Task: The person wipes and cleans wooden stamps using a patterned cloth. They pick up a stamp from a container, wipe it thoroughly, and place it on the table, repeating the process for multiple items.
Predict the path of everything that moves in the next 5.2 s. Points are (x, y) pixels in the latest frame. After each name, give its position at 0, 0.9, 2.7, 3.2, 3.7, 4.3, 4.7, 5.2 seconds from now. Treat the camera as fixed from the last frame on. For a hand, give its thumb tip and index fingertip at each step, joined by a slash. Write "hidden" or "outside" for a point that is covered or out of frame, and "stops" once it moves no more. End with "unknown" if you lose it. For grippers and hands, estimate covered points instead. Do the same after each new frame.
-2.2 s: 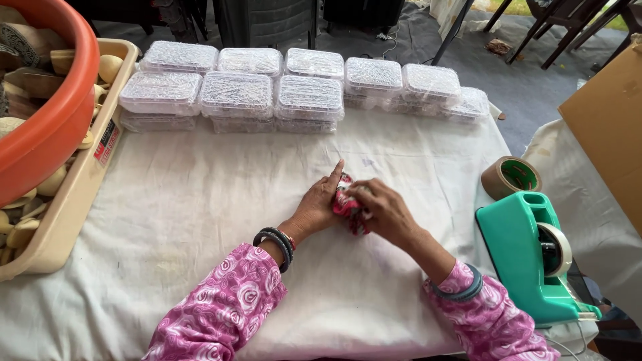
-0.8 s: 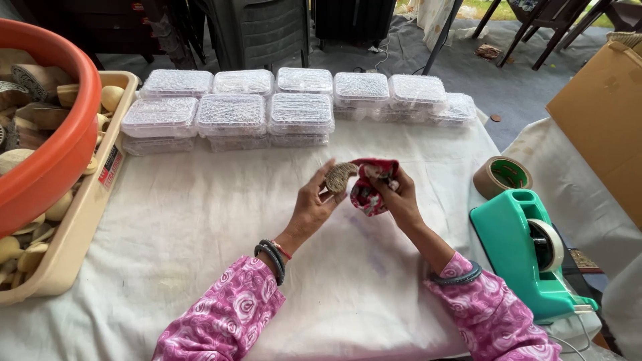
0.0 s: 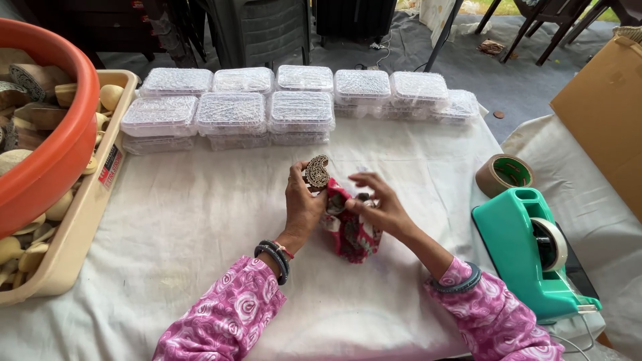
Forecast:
red and white patterned cloth: (351, 226) (362, 230) (348, 238) (349, 236) (348, 236) (376, 185) (379, 184) (348, 213)
paisley-shaped wooden stamp: (317, 172) (396, 163) (404, 167) stops
left hand: (333, 183)/(310, 165) (351, 210)/(349, 182) unknown
right hand: (351, 200)/(350, 182) (402, 160)/(403, 156) (334, 224)/(336, 211) (336, 223)/(335, 208) (337, 224)/(335, 208) (375, 163)/(376, 166) (378, 161)/(379, 162) (342, 206)/(338, 190)

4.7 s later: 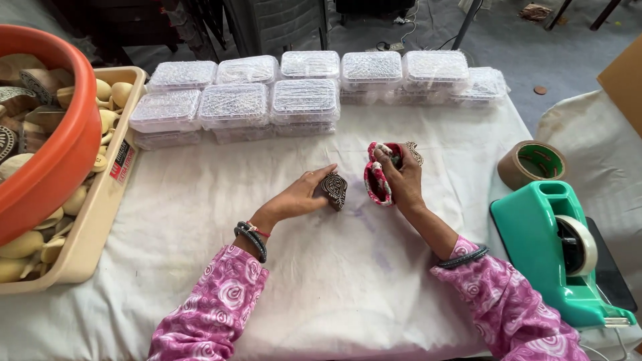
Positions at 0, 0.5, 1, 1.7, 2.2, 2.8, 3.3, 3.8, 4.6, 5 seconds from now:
red and white patterned cloth: (379, 175) (344, 207) (373, 195) (372, 188) (374, 186) (354, 204) (381, 172) (355, 196) (352, 199) (367, 183)
dark pointed wooden stamp: (334, 190) (325, 192) (336, 179) (102, 202) outside hidden hidden hidden hidden hidden
heart-shaped wooden stamp: (6, 143) (6, 143) (6, 143) (6, 143) (6, 139) (160, 80) (358, 189) (344, 190) (344, 191) (347, 175)
left hand: (325, 199)/(335, 164) (336, 207)/(335, 181) (339, 193)/(330, 169) outside (0, 151)/outside (162, 98)/(148, 96) (350, 174)/(347, 154) (361, 205)/(349, 172) (360, 203)/(350, 175) (360, 190)/(352, 159)
right hand: (377, 152)/(381, 152) (338, 200)/(333, 183) (365, 179)/(364, 170) (363, 169)/(370, 165) (364, 168)/(371, 166) (345, 210)/(341, 178) (378, 159)/(385, 145) (354, 197)/(350, 185) (351, 191)/(348, 179) (363, 169)/(364, 159)

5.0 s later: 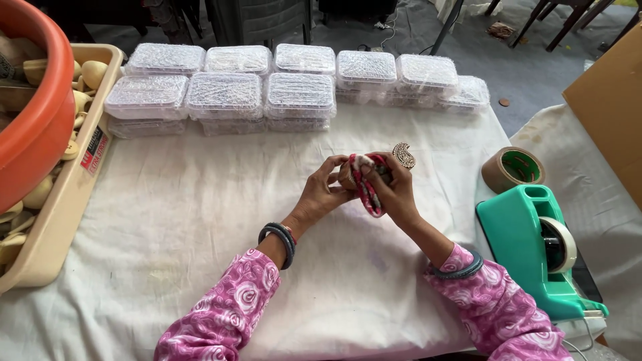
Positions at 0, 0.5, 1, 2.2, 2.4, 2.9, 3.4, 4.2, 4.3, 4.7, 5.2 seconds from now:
red and white patterned cloth: (368, 185) (362, 191) (353, 194) (344, 210) (355, 198) (357, 194) (347, 194) (358, 195) (361, 194) (369, 194) (368, 195)
heart-shaped wooden stamp: (347, 175) (342, 183) (337, 181) (332, 173) (333, 176) (341, 181) (343, 175) (330, 174) (334, 175) (351, 184) (350, 180)
left hand: (360, 191)/(353, 160) (334, 161)/(360, 167) (330, 162)/(346, 180) (320, 158)/(347, 166) (322, 158)/(344, 166) (327, 162)/(354, 168) (329, 161)/(352, 170) (310, 150)/(342, 174) (317, 152)/(345, 179) (345, 166)/(353, 184) (342, 165)/(351, 186)
right hand: (365, 170)/(366, 160) (360, 177)/(366, 162) (357, 186)/(356, 167) (345, 204)/(338, 188) (356, 190)/(354, 174) (355, 188)/(354, 173) (347, 195)/(343, 180) (358, 186)/(355, 170) (360, 178)/(360, 164) (368, 170)/(365, 163) (368, 171)/(366, 166)

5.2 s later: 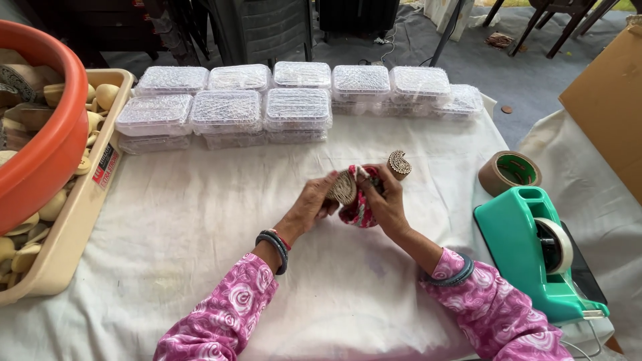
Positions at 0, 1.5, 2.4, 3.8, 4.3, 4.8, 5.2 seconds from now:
red and white patterned cloth: (360, 201) (348, 206) (357, 199) (346, 208) (362, 197) (352, 199) (339, 214)
heart-shaped wooden stamp: (342, 188) (332, 184) (341, 179) (328, 173) (340, 181) (333, 182) (325, 174)
left hand: (334, 173)/(344, 193) (327, 174)/(328, 178) (336, 178)/(336, 174) (327, 172)/(330, 166) (338, 178)/(339, 173) (329, 174)/(328, 171) (320, 169)/(327, 164)
right hand: (359, 178)/(357, 173) (351, 195)/(346, 181) (361, 180)/(361, 167) (348, 191)/(347, 178) (358, 180)/(360, 168) (354, 187)/(355, 170) (343, 200)/(338, 184)

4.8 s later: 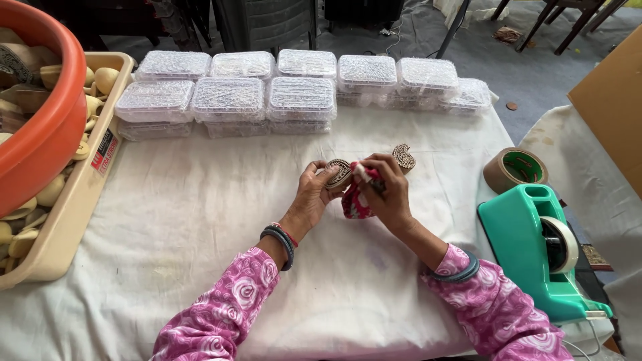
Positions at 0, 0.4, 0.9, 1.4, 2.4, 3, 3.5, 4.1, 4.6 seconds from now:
red and white patterned cloth: (358, 193) (344, 207) (367, 190) (351, 195) (357, 196) (353, 191) (364, 193) (371, 189) (362, 195)
heart-shaped wooden stamp: (338, 174) (330, 166) (349, 180) (338, 164) (347, 167) (344, 178) (344, 172) (350, 169) (345, 185)
left hand: (335, 166)/(333, 163) (326, 160)/(332, 156) (350, 176)/(353, 158) (332, 162)/(331, 159) (352, 183)/(345, 152) (354, 195)/(351, 162) (356, 187)/(343, 158) (342, 169)/(349, 158) (338, 162)/(354, 172)
right hand: (360, 180)/(362, 163) (349, 193)/(344, 176) (367, 169)/(370, 159) (358, 189)/(353, 169) (361, 187)/(359, 167) (359, 188)/(353, 172) (358, 184)/(353, 171) (367, 170)/(368, 159) (362, 182)/(360, 165)

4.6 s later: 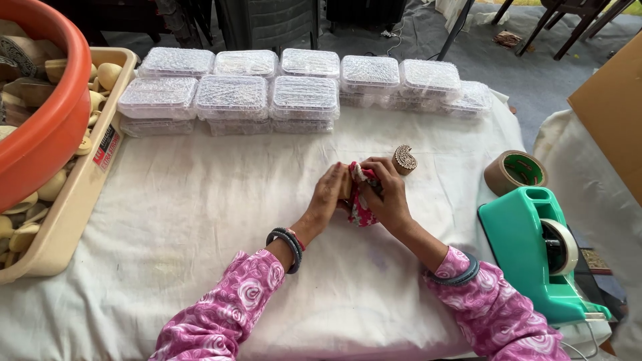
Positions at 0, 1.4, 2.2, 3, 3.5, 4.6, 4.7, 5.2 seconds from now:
red and white patterned cloth: (362, 197) (356, 204) (355, 203) (359, 204) (359, 208) (353, 204) (349, 209) (358, 202)
heart-shaped wooden stamp: (345, 187) (335, 185) (325, 176) (331, 180) (334, 185) (339, 166) (334, 164) (347, 166)
left hand: (337, 163)/(354, 173) (326, 161)/(342, 182) (314, 153)/(340, 168) (319, 154)/(346, 166) (327, 159)/(351, 168) (341, 171)/(336, 150) (336, 167)/(332, 149) (350, 179)/(351, 153)
right hand: (362, 183)/(360, 167) (360, 192)/(354, 173) (355, 201)/(349, 187) (353, 184)/(355, 171) (355, 178)/(350, 179) (357, 179)/(359, 175) (348, 187)/(352, 183) (362, 174)/(362, 171)

